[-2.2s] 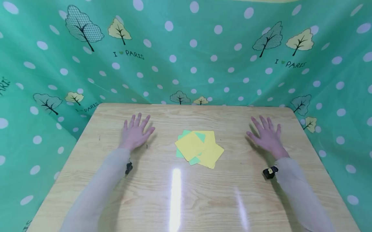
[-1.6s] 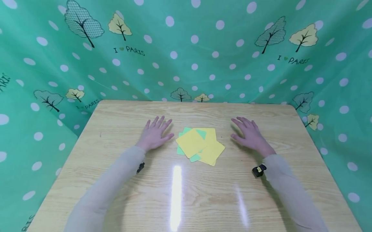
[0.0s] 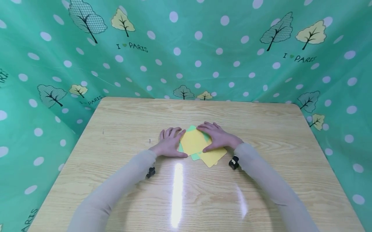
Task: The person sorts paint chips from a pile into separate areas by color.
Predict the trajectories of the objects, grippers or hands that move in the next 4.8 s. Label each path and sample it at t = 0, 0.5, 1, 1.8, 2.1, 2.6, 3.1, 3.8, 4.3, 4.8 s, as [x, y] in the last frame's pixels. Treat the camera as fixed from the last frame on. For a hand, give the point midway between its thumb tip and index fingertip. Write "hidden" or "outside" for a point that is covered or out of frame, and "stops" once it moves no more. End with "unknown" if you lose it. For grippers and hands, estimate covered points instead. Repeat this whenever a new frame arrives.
yellow paint chip: [193, 142] [193, 141] [194, 138] [204, 132] [214, 132] [229, 134] [244, 137] [260, 143] [263, 145] [263, 145]
left hand: [184, 143] [184, 143] [184, 138] [194, 133] [203, 133] [219, 134] [234, 137] [250, 142] [253, 145] unknown
right hand: [198, 140] [199, 139] [199, 137] [210, 133] [219, 133] [235, 135] [251, 140] [266, 145] [269, 147] [269, 147]

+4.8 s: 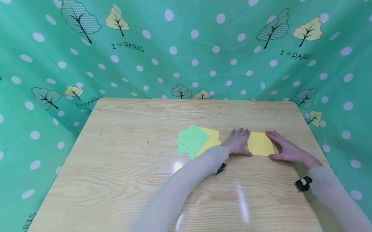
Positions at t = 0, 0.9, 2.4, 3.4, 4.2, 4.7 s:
right hand: [267, 145] [262, 140] [220, 139] [201, 140] stops

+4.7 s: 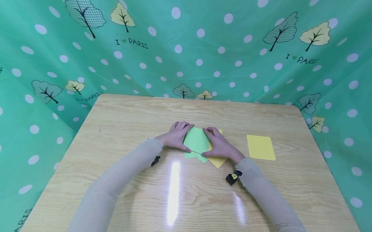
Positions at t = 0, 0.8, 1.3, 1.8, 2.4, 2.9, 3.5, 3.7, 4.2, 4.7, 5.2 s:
green paint chip: [196, 140] [196, 135] [190, 133] [182, 133] [172, 132] [164, 134] [153, 135] stops
left hand: [190, 138] [188, 134] [181, 133] [173, 133] [161, 133] [153, 134] [142, 135] [139, 136] [139, 137] [139, 136] [145, 131]
right hand: [201, 142] [202, 136] [196, 134] [187, 134] [176, 132] [167, 134] [157, 135] [154, 137] [154, 137] [154, 138] [160, 134]

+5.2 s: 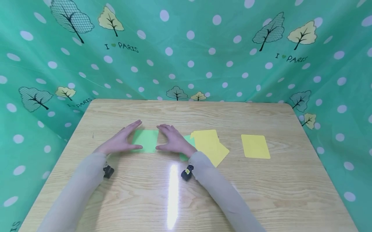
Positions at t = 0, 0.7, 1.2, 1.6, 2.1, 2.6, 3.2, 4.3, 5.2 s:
yellow paint chip: [214, 152] [214, 152] [214, 152] [214, 152] [214, 152] [207, 151] [203, 149] [198, 146] [200, 145]
left hand: [138, 135] [154, 132] [166, 134] [177, 140] [190, 147] [200, 153] [199, 154] [194, 150] [194, 148]
right hand: [154, 137] [174, 129] [190, 130] [199, 137] [211, 142] [215, 148] [210, 148] stops

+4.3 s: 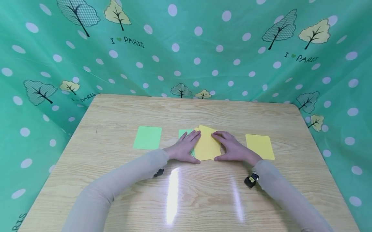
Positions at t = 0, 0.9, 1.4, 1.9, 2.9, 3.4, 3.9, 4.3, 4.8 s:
yellow paint chip: [208, 146] [208, 145] [209, 142] [215, 139] [238, 136] [250, 140] [260, 143] [263, 145] [262, 147]
left hand: [198, 149] [199, 146] [200, 142] [204, 138] [227, 134] [240, 138] [251, 142] [255, 144] [254, 146]
right hand: [211, 147] [212, 146] [214, 142] [221, 139] [244, 137] [257, 141] [266, 145] [268, 147] [268, 147]

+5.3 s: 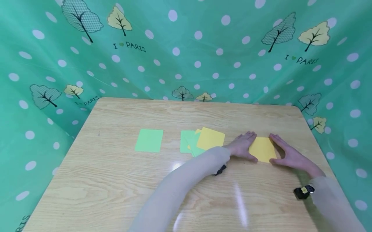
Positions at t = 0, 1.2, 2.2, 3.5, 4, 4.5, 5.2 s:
yellow paint chip: [210, 139] [210, 139] [210, 139] [210, 140] [211, 140] [207, 137] [202, 135]
left hand: [256, 148] [223, 132] [203, 138] [203, 139] [203, 138] [199, 136] [193, 135]
right hand: [269, 148] [249, 142] [222, 141] [217, 143] [216, 142] [213, 138] [209, 136]

